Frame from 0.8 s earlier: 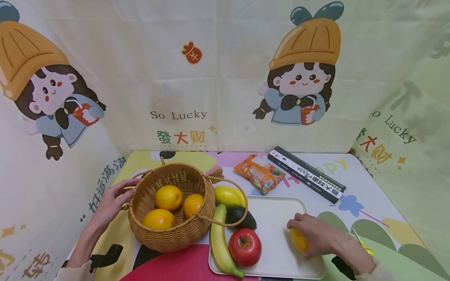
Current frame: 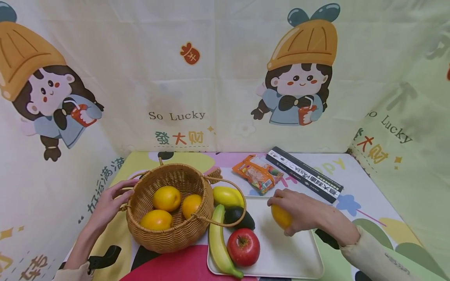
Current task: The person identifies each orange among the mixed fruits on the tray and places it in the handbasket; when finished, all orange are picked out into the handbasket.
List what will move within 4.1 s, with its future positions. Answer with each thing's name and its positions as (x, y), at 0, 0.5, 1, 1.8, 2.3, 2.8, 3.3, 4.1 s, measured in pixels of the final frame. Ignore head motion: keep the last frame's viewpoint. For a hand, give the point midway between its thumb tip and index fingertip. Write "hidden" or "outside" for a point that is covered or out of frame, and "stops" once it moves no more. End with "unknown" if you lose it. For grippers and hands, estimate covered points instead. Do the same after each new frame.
orange: (282, 215) (253, 206) (222, 195) (182, 197) (174, 206) (172, 211) (171, 214) (178, 220)
right hand: (277, 224) (248, 216) (218, 203) (177, 205) (168, 214) (169, 220) (165, 220) (165, 214)

